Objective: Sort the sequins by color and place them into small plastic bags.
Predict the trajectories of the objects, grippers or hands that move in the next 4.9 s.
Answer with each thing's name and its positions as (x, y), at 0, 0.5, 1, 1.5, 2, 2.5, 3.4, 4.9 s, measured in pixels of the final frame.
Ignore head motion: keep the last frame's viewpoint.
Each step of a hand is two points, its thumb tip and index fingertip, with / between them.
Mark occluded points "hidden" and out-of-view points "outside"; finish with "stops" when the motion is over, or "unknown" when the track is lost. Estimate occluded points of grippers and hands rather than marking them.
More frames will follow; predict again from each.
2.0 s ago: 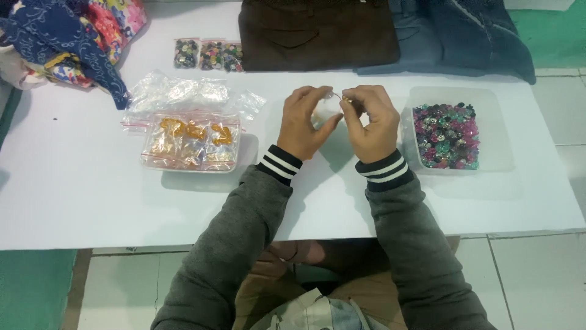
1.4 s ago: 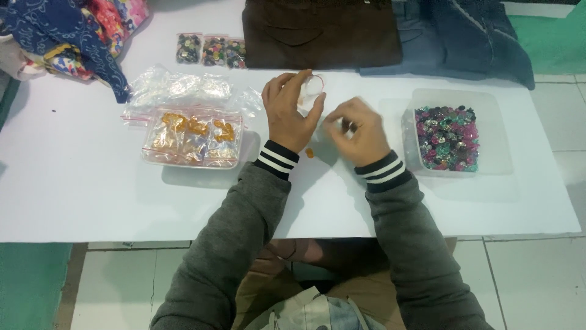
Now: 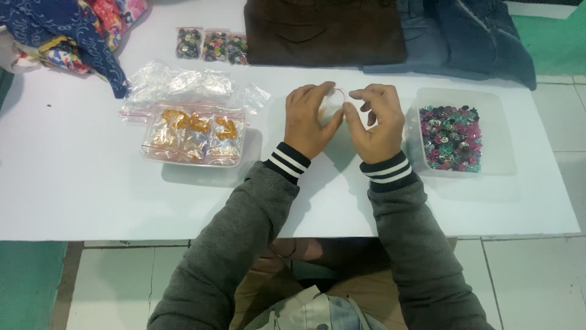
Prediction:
small clear zip bag: (331, 106) (345, 113) (333, 121) (335, 117) (331, 105) (332, 115) (216, 121) (216, 131)
left hand: (340, 112)/(333, 84) (344, 125)/(352, 96) (320, 114)/(321, 112) (319, 111)/(322, 106) (324, 106)/(313, 76) (319, 122)/(317, 94) (199, 130)/(192, 128) (314, 163)/(313, 140)
right hand: (349, 99)/(350, 95) (350, 106)/(349, 108) (330, 136)/(330, 133) (333, 123)/(339, 110) (337, 109)/(338, 110) (335, 115)/(335, 119) (216, 124)/(228, 86) (318, 147)/(318, 120)

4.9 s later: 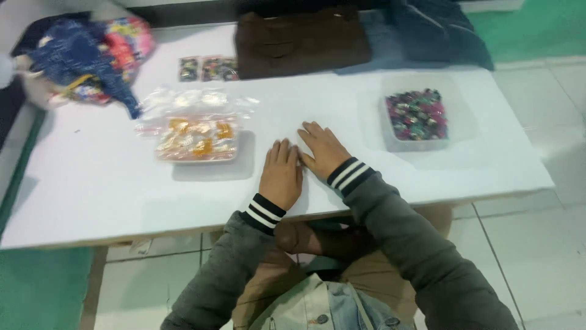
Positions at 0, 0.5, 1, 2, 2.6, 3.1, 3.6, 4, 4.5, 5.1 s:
left hand: (298, 169)/(295, 148) (396, 125)/(404, 108) (414, 124)/(417, 109) (406, 118)/(410, 103) (402, 119)/(412, 105) (399, 119)/(413, 104) (401, 120)/(413, 108) stops
right hand: (302, 155)/(300, 132) (368, 168)/(365, 160) (399, 162)/(405, 186) (440, 131)/(439, 123) (439, 130)/(426, 116) (413, 139)/(409, 130) (431, 126)/(433, 110) (443, 127)/(436, 116) (449, 136)/(430, 133) (438, 133)/(425, 134)

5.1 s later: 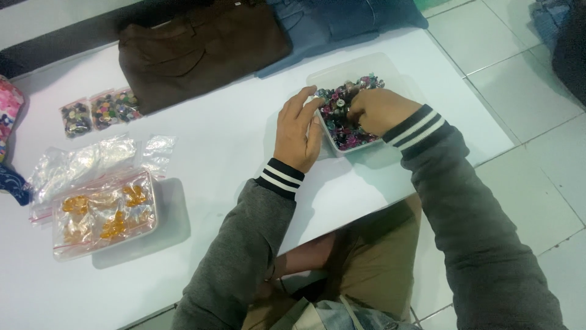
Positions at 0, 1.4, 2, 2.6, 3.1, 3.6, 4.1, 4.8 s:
right hand: (362, 114)/(351, 115) (372, 92)/(366, 86) (360, 100)/(356, 93) (364, 90)/(355, 92) (391, 107)/(376, 114) (375, 103)/(348, 100) (373, 136)/(359, 147) (366, 141)/(351, 152)

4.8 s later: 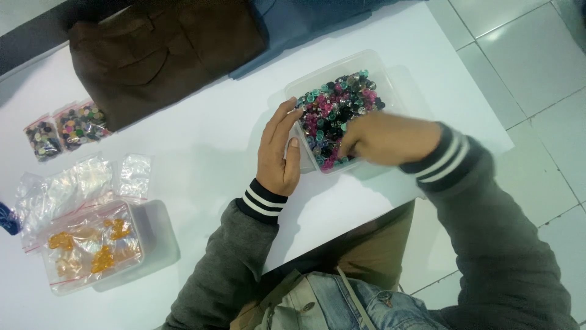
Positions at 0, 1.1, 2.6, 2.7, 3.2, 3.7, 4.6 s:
right hand: (357, 145)/(340, 154) (360, 118)/(336, 112) (357, 103)/(335, 97) (347, 110)/(326, 98) (383, 108)/(360, 98) (341, 142)/(327, 124) (390, 87)/(372, 81)

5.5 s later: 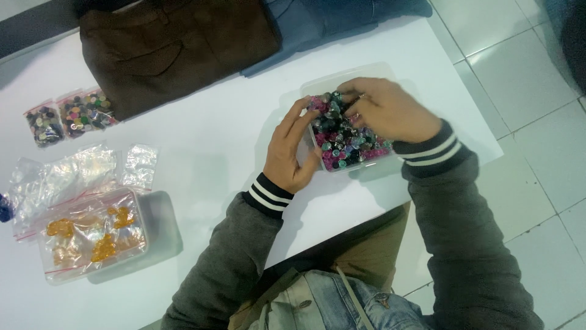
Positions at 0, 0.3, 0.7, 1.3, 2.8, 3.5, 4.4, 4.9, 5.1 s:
left hand: (316, 144)/(318, 111) (351, 178)/(326, 105) (350, 174)/(322, 108) (355, 175)/(323, 105) (355, 178)/(322, 99) (319, 133)/(326, 115) (343, 116)/(343, 120) (349, 120)/(346, 125) (363, 132)/(359, 137)
right hand: (360, 102)/(342, 93) (378, 111)/(371, 100) (370, 133)/(375, 129) (360, 113)/(339, 97) (365, 130)/(354, 116) (367, 153)/(362, 148) (417, 152)/(399, 140) stops

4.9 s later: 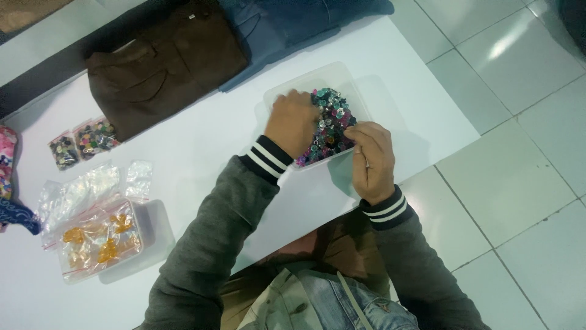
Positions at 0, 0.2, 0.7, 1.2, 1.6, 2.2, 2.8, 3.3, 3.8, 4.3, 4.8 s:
left hand: (310, 120)/(308, 125) (327, 130)/(324, 136) (299, 118)/(305, 114) (319, 123)/(327, 111) (312, 133)/(316, 123) (295, 126)/(296, 125) (298, 150)/(294, 133) (289, 111)/(292, 99) (269, 128)/(283, 105) (262, 128)/(275, 104) (269, 125)/(279, 110)
right hand: (361, 144)/(346, 133) (361, 144)/(346, 135) (360, 145)/(344, 136) (358, 145)/(342, 137) (359, 147)/(342, 139) (358, 148)/(341, 141) (358, 151)/(341, 142) (359, 150)/(342, 144) (346, 145)/(337, 136) (300, 140)/(296, 125) (306, 116)/(307, 113)

